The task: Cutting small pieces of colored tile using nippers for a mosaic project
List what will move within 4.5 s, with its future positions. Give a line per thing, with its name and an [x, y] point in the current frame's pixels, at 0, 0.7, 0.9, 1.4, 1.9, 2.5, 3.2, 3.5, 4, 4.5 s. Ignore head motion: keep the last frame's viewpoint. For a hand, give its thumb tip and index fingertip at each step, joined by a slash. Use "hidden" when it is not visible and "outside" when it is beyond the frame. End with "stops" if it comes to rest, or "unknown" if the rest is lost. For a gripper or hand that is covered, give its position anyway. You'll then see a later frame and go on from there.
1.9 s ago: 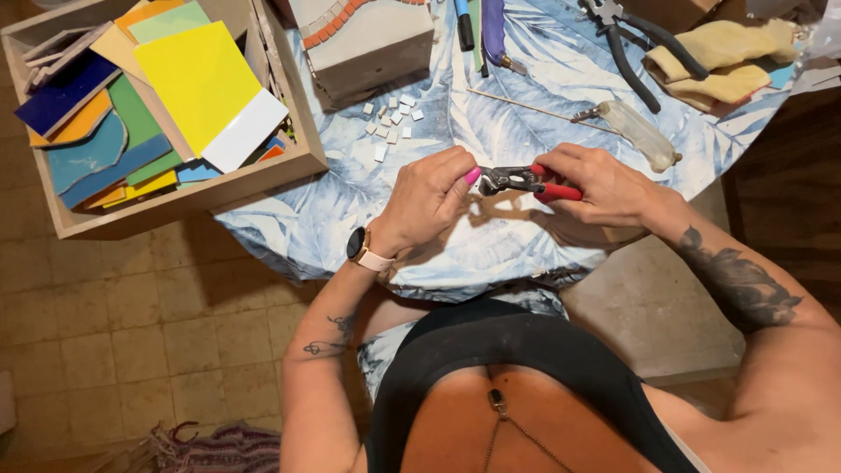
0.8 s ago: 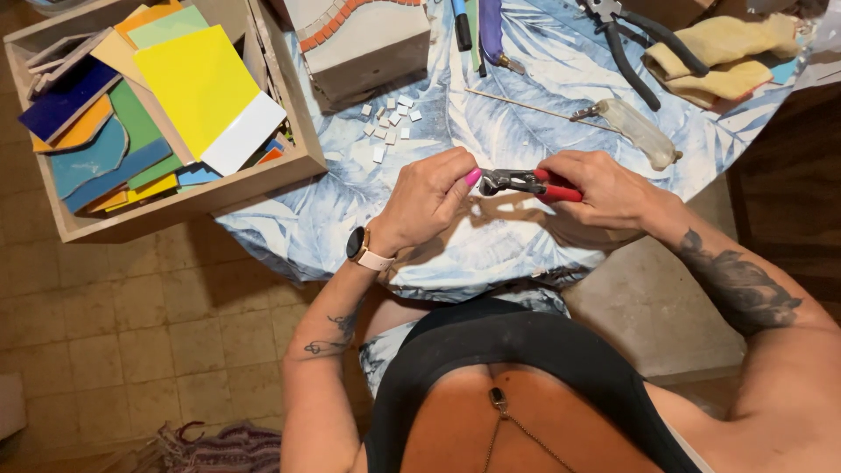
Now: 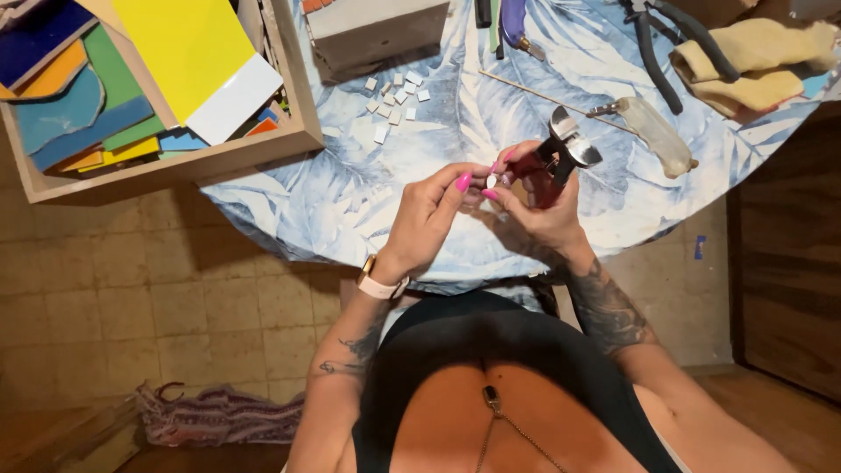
red-handled tile nippers: [556, 158] [563, 134] [591, 113] [581, 114] [559, 118] [599, 135] [710, 168] [683, 154] [620, 138] [652, 155]
small white tile piece: [491, 181] [481, 176] [478, 174] [440, 188] [352, 186] stops
left hand: [467, 174]/[490, 170] [454, 181]/[480, 162] [450, 180]/[476, 160] [437, 191]/[438, 169] [350, 184]/[343, 179] [458, 250]/[408, 186] [563, 195]/[543, 127] [419, 162]/[402, 137] [391, 124]/[404, 110] [510, 261]/[495, 256]
right hand: [484, 190]/[509, 159] [489, 187]/[512, 146] [509, 166]/[530, 136] [506, 157]/[521, 136] [501, 154]/[512, 137] [556, 166]/[553, 136] [650, 196]/[652, 166] [614, 176]/[624, 154] [563, 164]/[569, 151] [585, 170]/[596, 148]

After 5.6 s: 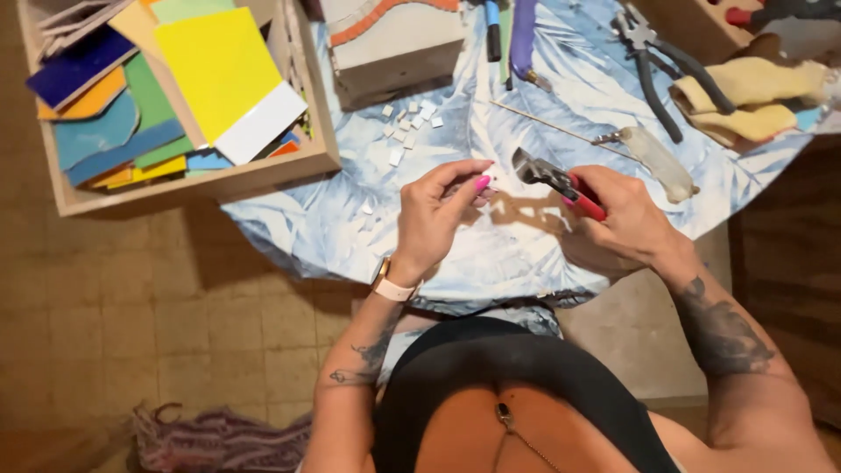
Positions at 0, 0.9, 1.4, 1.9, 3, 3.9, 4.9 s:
red-handled tile nippers: [559, 185] [550, 193] [538, 201] [541, 204] [533, 204] [533, 204] [544, 208]
small white tile piece: [489, 180] [484, 176] [490, 184] [493, 189] [485, 190] [488, 192] [498, 195]
left hand: [484, 179]/[486, 166] [478, 173]/[484, 159] [482, 181]/[487, 164] [487, 189]/[491, 175] [478, 192]/[481, 175] [482, 194]/[485, 177] [494, 192]/[500, 177]
right hand: [582, 216]/[565, 176] [569, 226]/[556, 189] [559, 231]/[547, 195] [560, 232]/[547, 195] [555, 229]/[539, 191] [556, 229]/[541, 192] [566, 234]/[550, 196]

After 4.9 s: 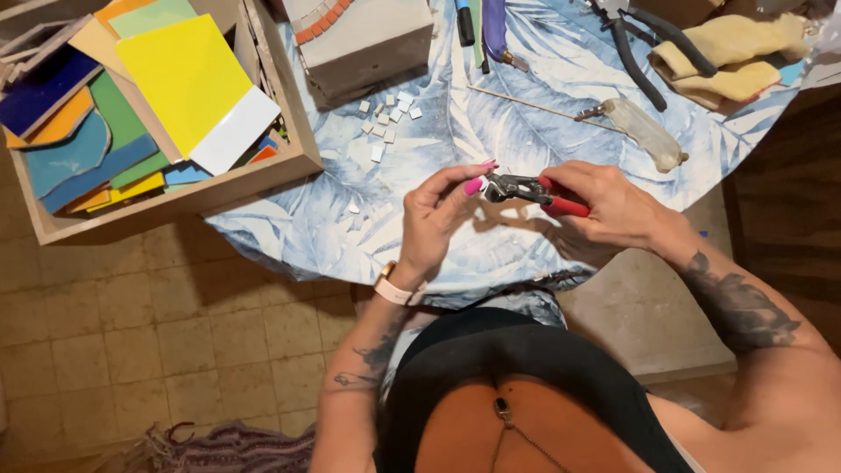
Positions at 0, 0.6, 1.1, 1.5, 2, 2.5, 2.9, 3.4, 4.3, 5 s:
red-handled tile nippers: [532, 192] [538, 195] [538, 194] [536, 193] [542, 199] [550, 207] stops
small white tile piece: [482, 184] [490, 185] [491, 185] [487, 178] [497, 191] [506, 196] [510, 194] [516, 188] [512, 195] [511, 198]
left hand: [477, 181]/[483, 165] [491, 177]/[500, 170] [490, 177]/[499, 173] [478, 168]/[490, 160] [492, 185]/[490, 201] [501, 187]/[499, 209] [508, 188]/[503, 209] [512, 186]/[510, 205] [506, 189]/[501, 206] [507, 191]/[501, 207]
right hand: [556, 216]/[537, 180] [560, 220]/[542, 183] [560, 222]/[541, 180] [563, 223]/[542, 187] [573, 227]/[551, 193] [578, 234]/[561, 206] [582, 236]/[569, 210] [585, 228]/[582, 210] [579, 232]/[564, 188] [579, 232]/[564, 192]

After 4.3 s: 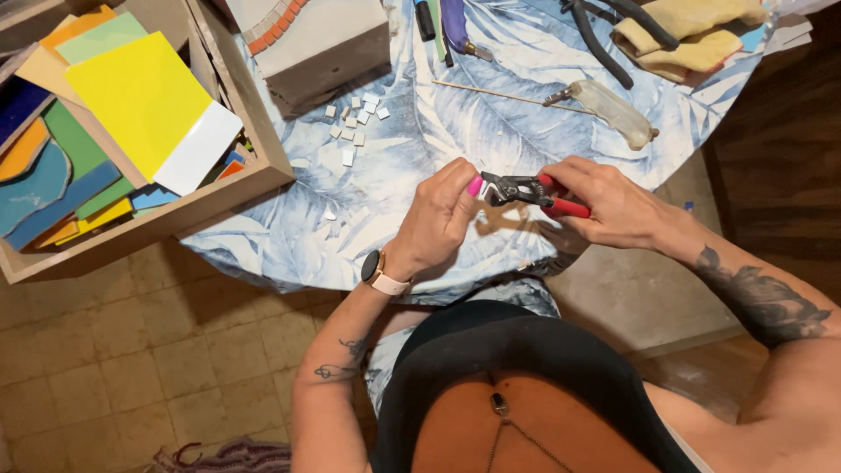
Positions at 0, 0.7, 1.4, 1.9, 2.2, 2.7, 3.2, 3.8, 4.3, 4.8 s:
small white tile piece: [482, 189] [482, 193] [491, 198] [485, 181] [486, 183] [489, 187] [497, 191] [493, 198] [490, 201] [488, 207]
left hand: [476, 184]/[474, 201] [477, 186]/[473, 202] [484, 189]/[488, 197] [478, 179]/[479, 193] [478, 179]/[480, 196] [481, 183]/[482, 199] [489, 188]/[489, 205] [490, 190]/[480, 204] [483, 193]/[485, 203] [481, 199]/[501, 196]
right hand: [556, 219]/[538, 176] [556, 219]/[538, 180] [565, 214]/[548, 180] [557, 215]/[542, 186] [556, 213]/[541, 186] [558, 215]/[542, 182] [560, 219]/[553, 205] [561, 222]/[543, 186] [558, 223]/[544, 200] [564, 225]/[539, 189]

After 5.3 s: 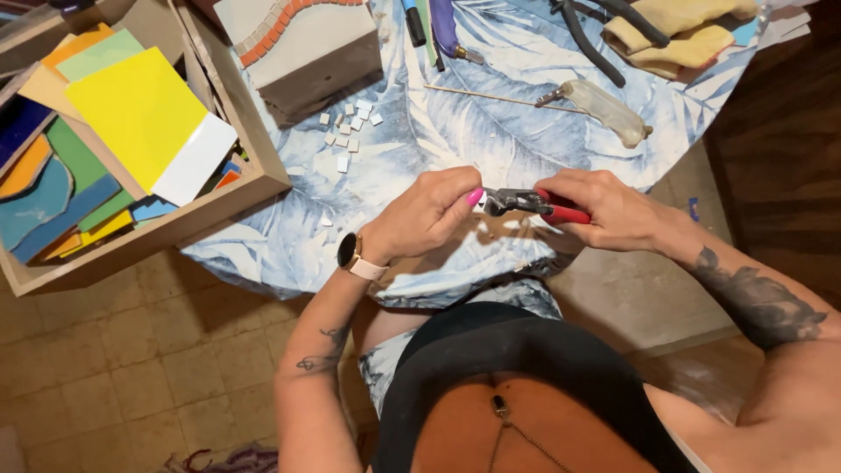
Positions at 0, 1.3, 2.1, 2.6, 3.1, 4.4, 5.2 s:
small white tile piece: [481, 201] [474, 186] [472, 189] [471, 190] [475, 194] [489, 191] [488, 193]
left hand: [475, 195]/[486, 199] [466, 174]/[467, 194] [465, 177]/[467, 196] [464, 178]/[466, 197] [469, 183]/[468, 200] [482, 186]/[483, 203] [483, 184]/[482, 195]
right hand: [554, 222]/[533, 191] [540, 215]/[521, 178] [539, 212]/[521, 180] [537, 211]/[519, 178] [544, 212]/[525, 180] [560, 214]/[546, 195] [560, 217]/[538, 184]

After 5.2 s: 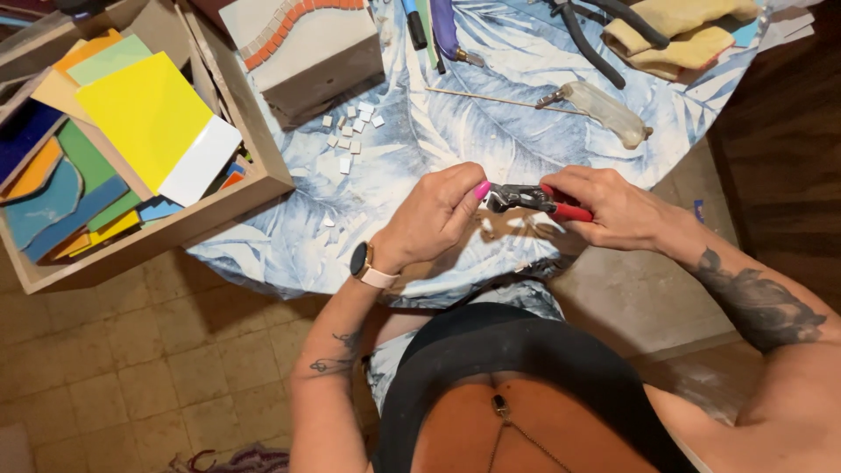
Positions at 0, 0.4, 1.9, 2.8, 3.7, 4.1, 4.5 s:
red-handled tile nippers: [536, 200] [535, 193] [533, 189] [532, 183] [534, 187] stops
small white tile piece: [488, 196] [480, 193] [472, 187] [479, 181] [483, 186] stops
left hand: [483, 187]/[481, 198] [473, 187]/[473, 201] [464, 180]/[468, 200] [469, 172]/[471, 188] [472, 180]/[474, 193] stops
right hand: [560, 220]/[538, 188] [561, 216]/[537, 185] [554, 208]/[535, 193] [554, 205]/[531, 169] [561, 208]/[535, 172] [557, 208]/[537, 176] [558, 210]/[541, 185]

